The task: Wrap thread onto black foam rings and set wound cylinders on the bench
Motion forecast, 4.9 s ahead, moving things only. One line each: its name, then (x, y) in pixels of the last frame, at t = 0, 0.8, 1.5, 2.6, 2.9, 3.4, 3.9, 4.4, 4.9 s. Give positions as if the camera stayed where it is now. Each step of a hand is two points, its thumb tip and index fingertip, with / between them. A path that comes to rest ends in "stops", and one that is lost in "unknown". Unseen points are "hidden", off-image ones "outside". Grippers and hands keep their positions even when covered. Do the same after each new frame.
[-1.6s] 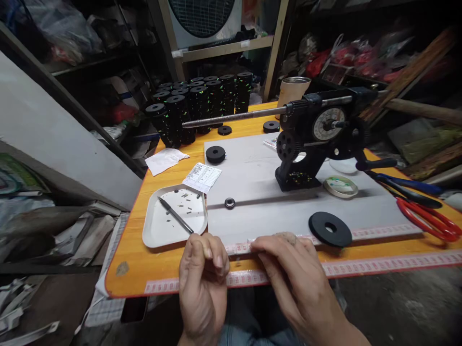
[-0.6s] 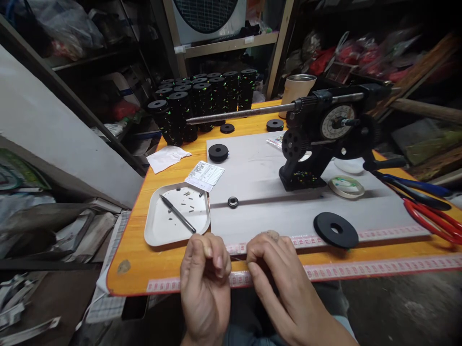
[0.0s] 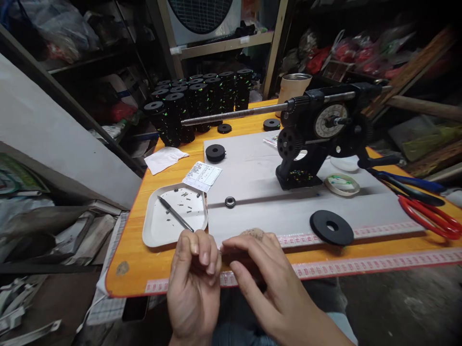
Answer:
thin thread with small black fittings: (222, 252) (230, 269) (232, 264) (235, 267) (237, 266) (238, 267) (236, 266) (227, 266) (232, 267)
left hand: (190, 235)/(196, 263) (192, 245)/(196, 271) (197, 235)/(200, 258) (197, 238)/(204, 271) (199, 237)/(204, 262) (196, 237)/(199, 259) (192, 241)/(198, 268) (188, 243)/(195, 269) (193, 241)/(203, 271)
right hand: (239, 264)/(228, 259) (241, 274)/(238, 286) (246, 274)/(249, 288) (250, 270)/(253, 289) (255, 273)/(257, 287) (257, 273)/(257, 286) (253, 270)/(247, 279) (246, 267)/(231, 247) (243, 273)/(246, 287)

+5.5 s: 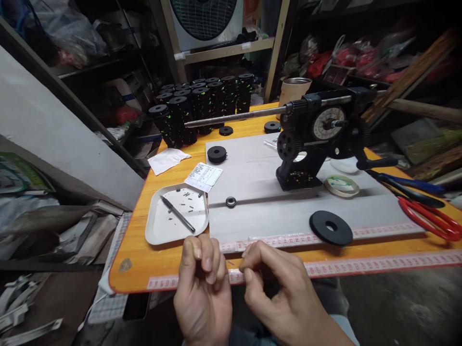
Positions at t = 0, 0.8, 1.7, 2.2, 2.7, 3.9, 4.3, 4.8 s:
thin thread with small black fittings: (238, 267) (223, 261) (231, 265) (224, 261) (229, 265) (220, 259) (255, 262) (248, 272)
left hand: (191, 237)/(197, 262) (188, 244)/(195, 272) (194, 239)/(196, 263) (190, 243)/(196, 268) (194, 243)/(203, 275) (210, 251)/(212, 237) (214, 257)/(209, 239) (214, 251)/(218, 228)
right hand: (249, 271)/(252, 285) (238, 267)/(225, 254) (241, 269)/(240, 282) (244, 269)/(234, 252) (242, 269)/(235, 285) (273, 249)/(268, 253) (266, 258)/(258, 255) (248, 279)/(242, 292)

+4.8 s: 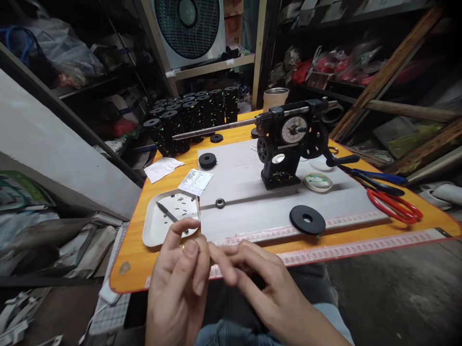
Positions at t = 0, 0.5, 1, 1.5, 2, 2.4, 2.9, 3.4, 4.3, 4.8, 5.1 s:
thin thread with small black fittings: (229, 260) (222, 268) (215, 256) (221, 256) (206, 229) (207, 220) (210, 208) (215, 212) (206, 204) (212, 209) (215, 215)
left hand: (196, 240)/(199, 222) (173, 240)/(170, 222) (163, 238)/(162, 228) (167, 229)/(160, 219) (161, 202)/(150, 191) (161, 191)/(151, 180) (171, 178)/(162, 165) (177, 172)/(166, 159) (169, 176)/(155, 167) (176, 180)/(167, 166) (176, 181)/(168, 169)
right hand: (231, 267)/(225, 278) (230, 272)/(227, 278) (230, 261)/(221, 265) (237, 262)/(237, 272) (238, 244)/(230, 241) (245, 238)/(242, 244) (241, 228)/(234, 211) (217, 219)/(219, 224) (236, 223)/(233, 228) (212, 214)/(208, 202) (218, 217)/(216, 223)

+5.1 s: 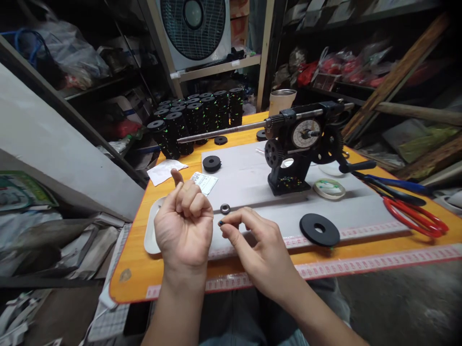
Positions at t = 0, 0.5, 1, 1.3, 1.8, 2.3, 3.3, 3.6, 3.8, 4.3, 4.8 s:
thin thread with small black fittings: (221, 224) (225, 229) (232, 233) (232, 233) (219, 220) (221, 218) (204, 202) (209, 212) (214, 219) (227, 242) (217, 235)
left hand: (180, 186)/(172, 174) (188, 193)/(180, 186) (196, 199)/(189, 195) (198, 201)/(190, 196) (190, 197)/(181, 194) (194, 194)/(188, 189) (181, 198)/(170, 190) (144, 206)/(129, 202) (152, 218)/(169, 210) (219, 230)/(224, 233) (203, 220)/(205, 222)
right hand: (224, 226)/(222, 232) (233, 232)/(235, 244) (242, 235)/(243, 251) (243, 237)/(245, 253) (249, 238)/(249, 246) (224, 224)/(217, 217) (247, 231)/(243, 234) (246, 231)/(243, 233) (244, 233)/(240, 233) (234, 243)/(227, 244) (232, 238)/(225, 241)

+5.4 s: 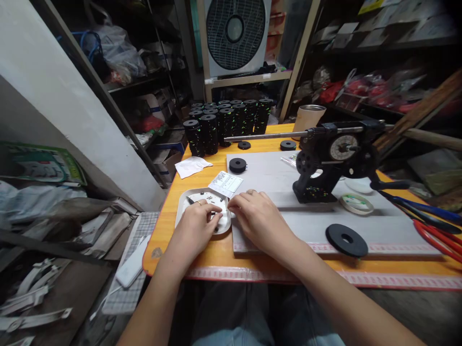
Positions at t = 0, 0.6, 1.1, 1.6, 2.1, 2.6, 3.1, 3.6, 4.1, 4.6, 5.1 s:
large black foam ring: (346, 240) (346, 240) (346, 240) (346, 240) (346, 240) (346, 240) (346, 240) (346, 240) (346, 240) (354, 243) (383, 239)
thin thread with small black fittings: (225, 210) (264, 226) (269, 259) (285, 291) (277, 292) (281, 291) (278, 292) (290, 290) (279, 275) (273, 285) (288, 297)
left hand: (222, 214)/(227, 213) (249, 222)/(245, 206) (243, 243)/(253, 245) (271, 293)/(273, 288) (251, 283)/(256, 276) (259, 288)/(264, 296) (252, 282)/(261, 292) (284, 299)/(291, 329) (258, 281)/(261, 293) (254, 303)/(257, 308) (263, 321)/(270, 322)
right hand: (235, 209)/(229, 212) (264, 213)/(257, 216) (283, 270)/(280, 260) (298, 297)/(302, 287) (287, 314)/(285, 299) (282, 306)/(280, 307) (307, 306)/(287, 301) (307, 282)/(293, 283) (346, 263)/(341, 245) (342, 250)/(351, 223) (373, 244)/(374, 214)

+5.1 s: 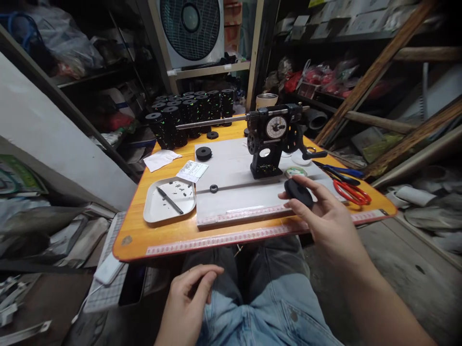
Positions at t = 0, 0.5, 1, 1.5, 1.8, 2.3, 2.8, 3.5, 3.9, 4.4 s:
large black foam ring: (298, 193) (278, 195) (278, 195) (278, 195) (278, 195) (278, 195) (278, 195) (278, 195) (278, 195) (284, 195)
thin thread with small black fittings: (238, 250) (242, 247) (242, 246) (245, 250) (243, 252) (251, 250) (253, 248) (252, 256) (287, 243) (330, 228)
left hand: (217, 270)/(223, 271) (225, 262)/(224, 255) (244, 262)/(241, 252) (255, 248)/(257, 262) (248, 257)/(254, 263) (252, 250)/(253, 268) (251, 244)/(255, 264) (233, 259)/(235, 266) (176, 230)/(179, 222) (283, 206)/(284, 200)
right hand: (289, 198)/(292, 176) (255, 244)/(240, 238) (252, 242)/(248, 245) (255, 239)/(247, 243) (271, 258)/(244, 247) (256, 248)/(252, 254) (260, 242)/(246, 226) (264, 251)/(255, 253) (299, 254)/(290, 253) (335, 223)/(326, 220)

